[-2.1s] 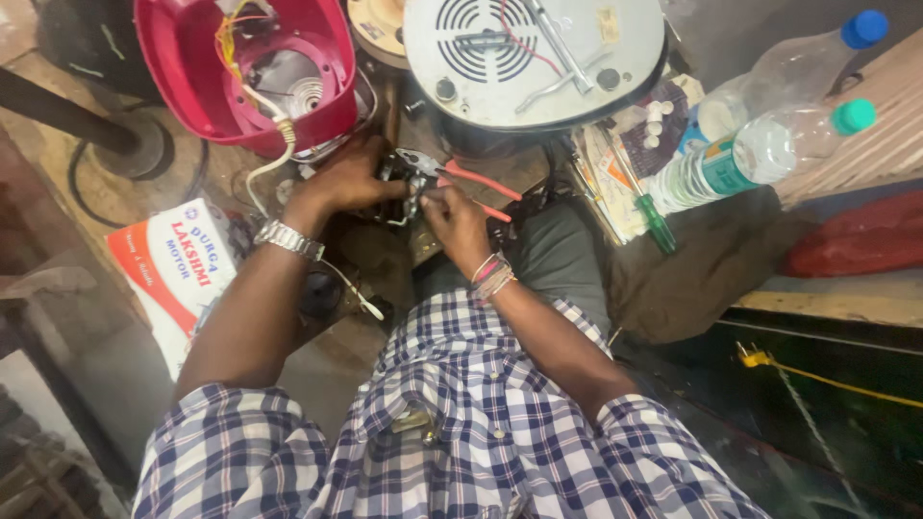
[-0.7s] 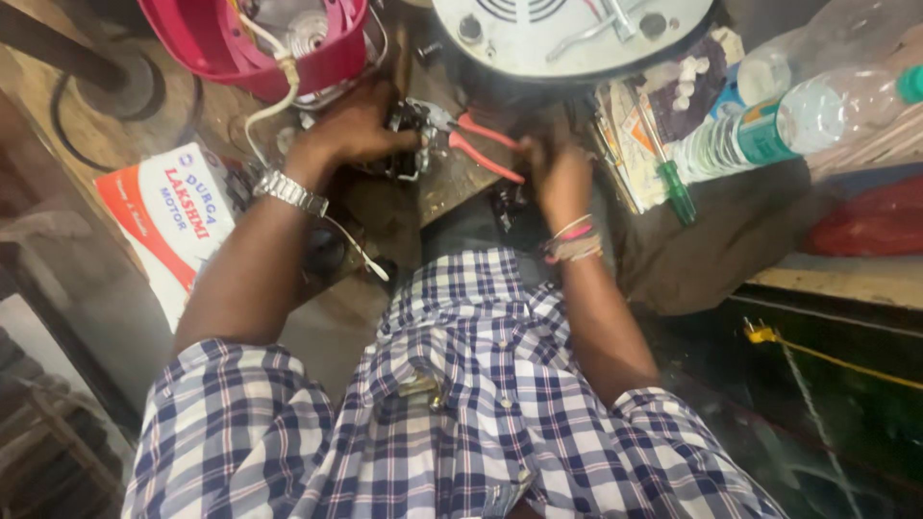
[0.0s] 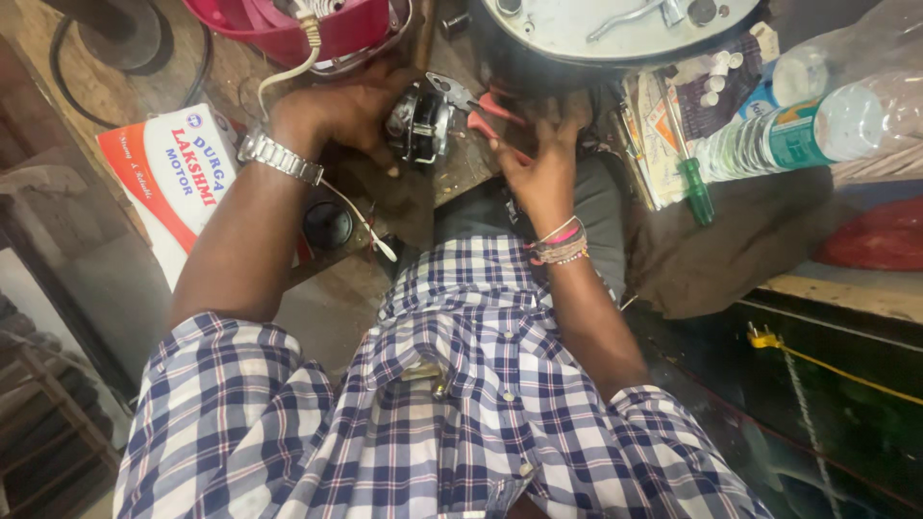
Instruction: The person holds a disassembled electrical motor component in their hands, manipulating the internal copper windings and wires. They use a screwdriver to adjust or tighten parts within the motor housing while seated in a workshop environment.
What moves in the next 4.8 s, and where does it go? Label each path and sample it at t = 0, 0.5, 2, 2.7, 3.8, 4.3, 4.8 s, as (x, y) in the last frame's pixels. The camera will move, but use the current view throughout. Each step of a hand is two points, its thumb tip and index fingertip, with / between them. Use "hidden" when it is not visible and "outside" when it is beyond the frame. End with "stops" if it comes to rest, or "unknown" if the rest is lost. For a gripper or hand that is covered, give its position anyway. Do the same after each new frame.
motor rotor with metal base bracket: (424, 125) (428, 112) (464, 141) (454, 151) (463, 158) stops
stator with copper windings and yellow wires: (402, 120) (406, 110) (449, 114) (446, 117) (461, 131) stops
arched metal motor end bracket: hidden hidden (422, 96) (425, 70) (408, 93) (401, 106) hidden
left hand: (387, 173)/(421, 69) (386, 151)/(411, 91) (414, 96)/(406, 51) (431, 66)/(416, 54) (399, 86)/(393, 83) (385, 107)/(376, 94) (432, 104)/(436, 84)
right hand: (499, 143)/(525, 116) (401, 157)/(443, 66) (476, 135)/(482, 116) (473, 150)/(475, 137) (494, 163)/(482, 129) stops

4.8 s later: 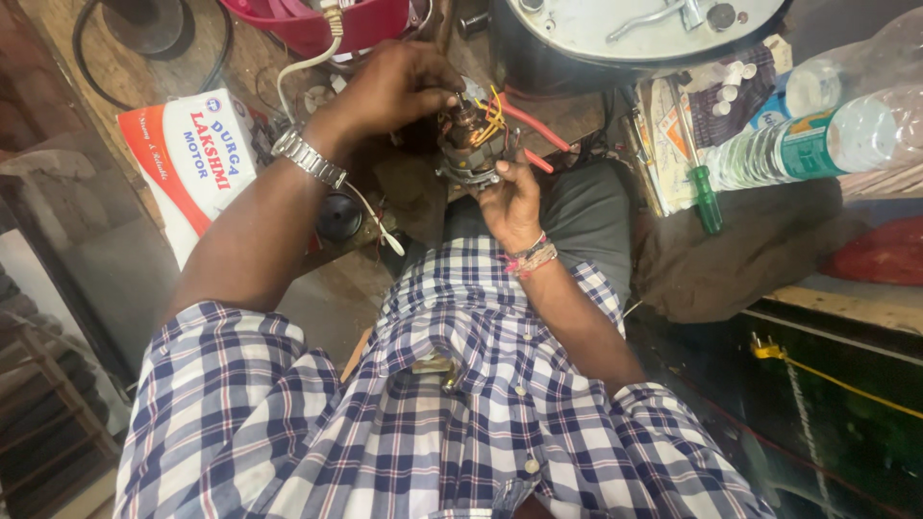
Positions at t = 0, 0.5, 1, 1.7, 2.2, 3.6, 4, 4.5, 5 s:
motor rotor with metal base bracket: (476, 161) (472, 162) (467, 166) (466, 170) (471, 167) (471, 159) (471, 157) (476, 151) (450, 146)
stator with copper windings and yellow wires: (475, 134) (472, 135) (467, 138) (466, 142) (471, 140) (465, 119) (454, 96) (430, 61) (443, 61)
left hand: (448, 103)/(453, 84) (443, 103)/(448, 85) (440, 108)/(442, 86) (435, 116)/(441, 99) (443, 115)/(446, 94) (453, 166)/(474, 27) (447, 149)/(463, 3) (446, 107)/(418, 7) (451, 106)/(428, 2)
right hand: (503, 165)/(495, 126) (501, 167)/(496, 125) (498, 169)/(490, 128) (497, 172)/(492, 129) (501, 168)/(486, 135) (511, 147)/(473, 132) (511, 144)/(470, 123) (481, 166)/(497, 121) (429, 163)/(469, 111)

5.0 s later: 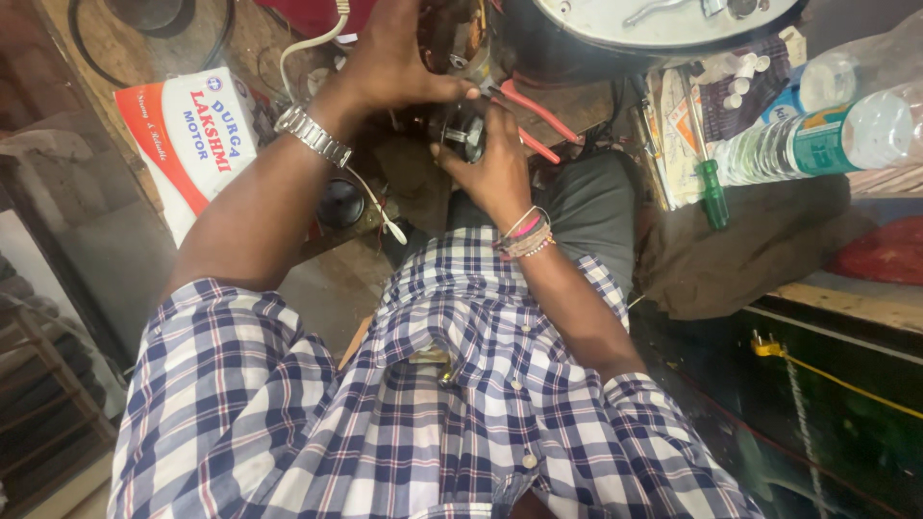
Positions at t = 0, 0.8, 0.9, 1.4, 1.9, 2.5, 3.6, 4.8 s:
motor rotor with metal base bracket: (461, 134) (469, 169) stops
stator with copper windings and yellow wires: (459, 46) (458, 51) (460, 52) (462, 55) (483, 78) (479, 77) (486, 94) (480, 94)
left hand: (464, 93)/outside (465, 102)/outside (461, 106)/outside (462, 107)/outside (496, 128)/(464, 9) (486, 150)/outside (482, 152)/outside (489, 142)/(462, 3)
right hand: (439, 151)/(482, 99) (722, 487)/(694, 440) (725, 480)/(703, 435) (648, 351)/(662, 327) (499, 105)/(506, 81) (525, 104)/(499, 97) (511, 111)/(499, 101) (516, 110)/(501, 93)

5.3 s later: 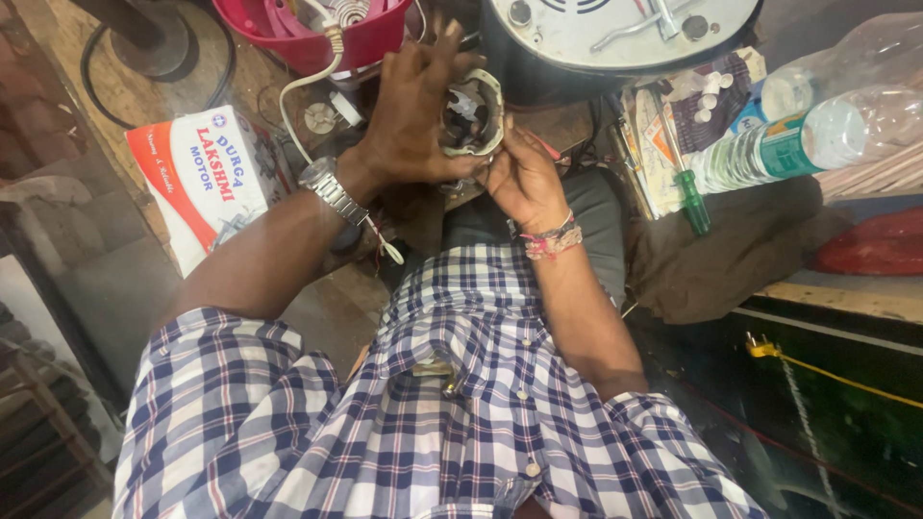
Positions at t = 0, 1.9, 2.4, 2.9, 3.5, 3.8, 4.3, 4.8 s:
motor rotor with metal base bracket: (459, 185) (459, 185) (446, 150) (442, 154) (445, 155) (486, 154) (504, 150) (503, 149)
arched metal motor end bracket: hidden hidden (413, 115) (417, 119) (426, 108) (427, 98) (432, 92) (430, 81)
left hand: (483, 166)/(448, 31) (447, 81)/(449, 33) (391, 100)/(388, 90) (407, 110)/(394, 90) (421, 106)/(413, 95) (431, 87)/(418, 75) (435, 76)/(445, 49) (432, 85)/(440, 44)
right hand: (508, 125)/(489, 112) (727, 15)/(726, 6) (434, 192)/(465, 99) (430, 191)/(457, 108) (432, 190)/(466, 112) (469, 187)/(518, 119) (483, 183)/(542, 114) (484, 181)/(541, 117)

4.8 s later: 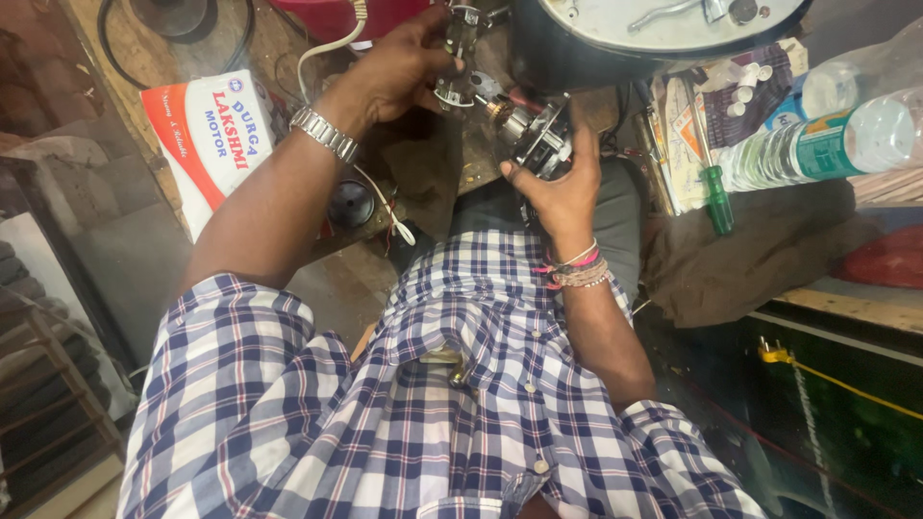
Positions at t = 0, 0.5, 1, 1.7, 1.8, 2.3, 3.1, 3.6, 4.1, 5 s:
motor rotor with metal base bracket: (534, 134) (535, 132) (521, 131) (529, 138) (530, 138) (519, 136) (507, 132) (512, 131) (518, 128) (522, 129)
arched metal motor end bracket: (459, 59) (461, 74) (474, 91) (465, 87) (463, 86) (460, 95) (466, 102) (466, 102) (472, 98) (474, 103)
left hand: (461, 63)/(471, 20) (469, 68)/(473, 32) (477, 84)/(479, 45) (467, 85)/(468, 42) (467, 74)/(464, 28) (461, 81)/(464, 41) (468, 96)/(474, 64) (457, 97)/(478, 61) (458, 99)/(491, 47) (452, 106)/(491, 53)
right hand: (506, 168)/(572, 104) (507, 165)/(576, 96) (493, 165)/(563, 86) (508, 167)/(546, 105) (534, 169)/(546, 117) (499, 169)/(535, 101) (482, 167)/(547, 90) (487, 165)/(550, 92) (489, 163)/(557, 91) (494, 163)/(561, 92)

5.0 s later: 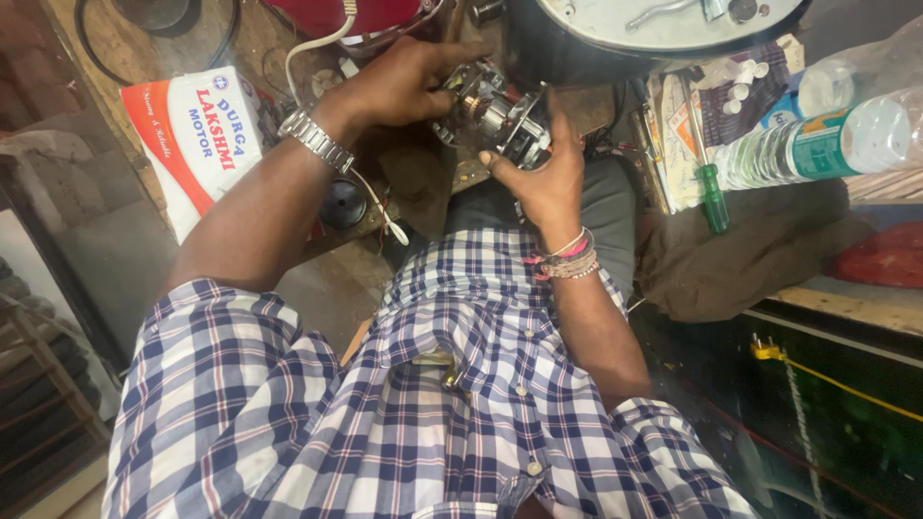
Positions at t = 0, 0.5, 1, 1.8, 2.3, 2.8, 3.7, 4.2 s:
arched metal motor end bracket: (466, 98) (465, 97) (458, 98) (465, 96) (469, 96) (470, 94) (469, 82) (476, 82)
left hand: (443, 102)/(483, 46) (445, 94)/(480, 47) (448, 91)/(479, 56) (457, 87)/(484, 45) (446, 102)/(486, 50) (445, 97)/(494, 46) (452, 95)/(466, 46) (472, 63)/(472, 43)
right hand: (487, 160)/(555, 87) (486, 158)/(556, 89) (477, 163)/(548, 87) (471, 166)/(546, 89) (470, 157)/(542, 94) (470, 156)/(547, 93) (475, 157)/(535, 94) (491, 163)/(537, 100)

